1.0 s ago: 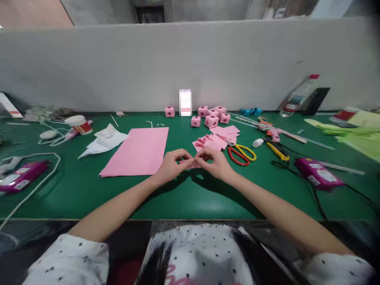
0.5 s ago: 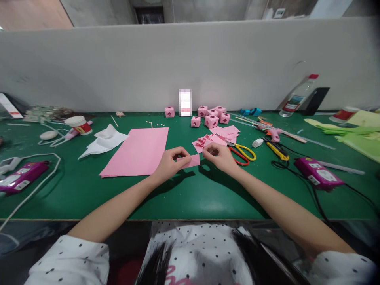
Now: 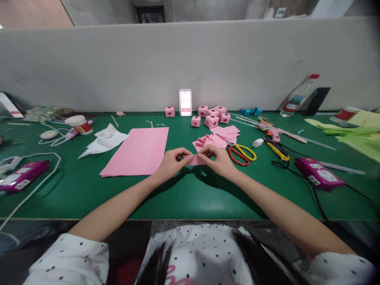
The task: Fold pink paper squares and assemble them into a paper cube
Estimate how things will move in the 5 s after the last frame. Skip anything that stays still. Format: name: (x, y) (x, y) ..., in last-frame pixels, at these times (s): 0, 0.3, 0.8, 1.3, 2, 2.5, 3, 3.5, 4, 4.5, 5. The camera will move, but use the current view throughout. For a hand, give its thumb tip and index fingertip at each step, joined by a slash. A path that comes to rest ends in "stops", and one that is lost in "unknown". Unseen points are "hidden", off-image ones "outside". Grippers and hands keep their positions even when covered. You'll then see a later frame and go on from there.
folded pink paper piece: (195, 160) (195, 163) (197, 159) (194, 162) (198, 157) (195, 162) (195, 160) (195, 165) (196, 159) (198, 151) (195, 154)
left hand: (194, 157)/(193, 159) (195, 159)/(194, 162) (192, 156)/(190, 160) (193, 159)/(193, 161) (180, 152)/(180, 155) (193, 158)/(192, 162) (189, 158)/(187, 160) (190, 159)/(190, 161) (183, 156)/(184, 158) (196, 161)/(194, 148) (195, 157)/(194, 152)
right hand: (199, 156)/(199, 157) (198, 159)/(197, 160) (205, 151)/(205, 152) (195, 161)/(195, 162) (202, 154)/(203, 156) (196, 159)/(195, 161) (202, 155)/(202, 157) (193, 159)/(192, 163) (200, 155)/(199, 158) (202, 148)/(201, 152) (196, 153)/(194, 157)

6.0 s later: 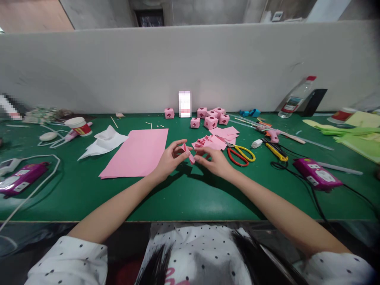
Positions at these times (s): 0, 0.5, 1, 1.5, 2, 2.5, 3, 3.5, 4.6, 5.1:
folded pink paper piece: (189, 154) (185, 152) (191, 154) (192, 155) (193, 155) (195, 160) (193, 158) (195, 156) (195, 160) (197, 160)
folded pink paper piece: hidden (213, 145) (201, 148) (197, 149) (196, 148) (192, 151) (191, 151) (193, 152) (195, 159) (197, 159)
left hand: (191, 152)/(187, 141) (187, 148)/(182, 141) (190, 151)/(190, 145) (193, 155)/(192, 145) (192, 155)/(192, 146) (194, 158)/(190, 150) (192, 156)/(188, 154) (188, 154)/(188, 150) (189, 158)/(190, 154) (191, 162)/(192, 155)
right hand: (194, 158)/(193, 152) (210, 151)/(210, 143) (200, 154)/(201, 150) (196, 155)/(198, 152) (199, 151)/(198, 150) (197, 154)/(198, 151) (199, 152)/(199, 150) (203, 155)/(195, 150) (199, 158)/(192, 156) (219, 143)/(221, 139)

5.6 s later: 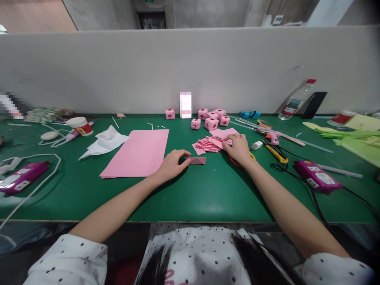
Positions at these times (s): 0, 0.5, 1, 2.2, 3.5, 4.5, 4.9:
folded pink paper piece: hidden (218, 141) (221, 137) (195, 157) (195, 162) stops
folded pink paper piece: hidden hidden hidden hidden (220, 142) (193, 148) (192, 154)
left hand: (191, 159)/(192, 157) (190, 158)/(191, 157) (189, 158)/(191, 156) (190, 158)/(192, 153) (189, 154)/(191, 155) (185, 149)/(188, 145) (187, 153)/(187, 151)

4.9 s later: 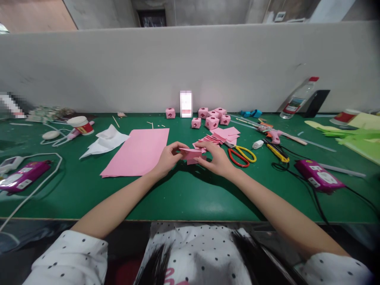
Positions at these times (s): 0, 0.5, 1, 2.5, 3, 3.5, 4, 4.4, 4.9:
folded pink paper piece: (192, 153) (193, 153) (196, 161) (196, 164) (196, 164) hidden hidden hidden hidden
folded pink paper piece: hidden hidden hidden (191, 150) (193, 159) (194, 161) (197, 162) (198, 163) (195, 163)
left hand: (187, 152)/(188, 150) (182, 153)/(190, 150) (190, 157)/(193, 156) (185, 152)/(188, 147) (186, 155)/(194, 154) (195, 165)/(198, 157) (197, 167)/(200, 156) (196, 164)/(199, 159) (187, 147)/(187, 142)
right hand: (197, 158)/(194, 146) (206, 149)/(199, 151) (209, 156)/(199, 156) (206, 157)/(197, 153) (207, 165)/(200, 165) (206, 164)/(202, 163) (219, 143)/(218, 139) (221, 145)/(217, 143) (216, 146)/(207, 137)

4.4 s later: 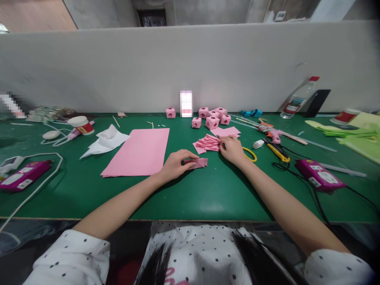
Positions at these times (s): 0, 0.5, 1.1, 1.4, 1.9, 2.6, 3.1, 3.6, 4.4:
folded pink paper piece: hidden (205, 132) (190, 148) (188, 149) (191, 155) (197, 160) stops
folded pink paper piece: hidden hidden hidden hidden hidden hidden (224, 140) (204, 139) (190, 150)
left hand: (196, 163)/(199, 159) (188, 147)/(187, 141) (190, 150)/(186, 140) (190, 152)/(186, 140) (189, 152)/(190, 145) (195, 160)/(197, 155) (190, 156)/(195, 155) (190, 150)/(188, 140) (192, 155)/(190, 141)
right hand: (221, 144)/(217, 143) (216, 146)/(207, 137) (205, 155)/(195, 147) (204, 152)/(197, 146) (202, 150)/(200, 146) (206, 154)/(200, 149) (224, 141)/(223, 140) (216, 140)/(213, 141) (202, 153)/(199, 152)

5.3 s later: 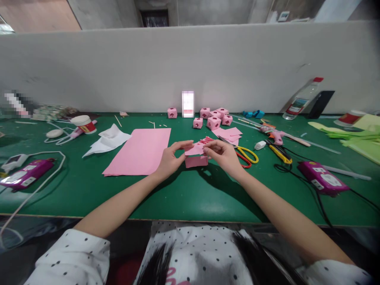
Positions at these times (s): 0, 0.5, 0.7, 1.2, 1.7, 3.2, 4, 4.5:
folded pink paper piece: (195, 150) (197, 161) (199, 161) (197, 163) (197, 163) (197, 163) (197, 163) hidden
folded pink paper piece: hidden hidden hidden hidden hidden (186, 149) (195, 158) (196, 162)
left hand: (187, 153)/(193, 142) (193, 158)/(198, 149) (194, 161)/(199, 154) (194, 159)/(198, 157) (193, 158)/(198, 156) (187, 151)/(186, 139) (188, 159)/(199, 156) (191, 155)/(195, 154)
right hand: (203, 149)/(204, 149) (206, 162)/(202, 154) (207, 159)/(205, 154) (223, 145)/(219, 143) (223, 146)/(218, 143) (204, 160)/(192, 151) (204, 151)/(203, 148) (205, 159)/(201, 153)

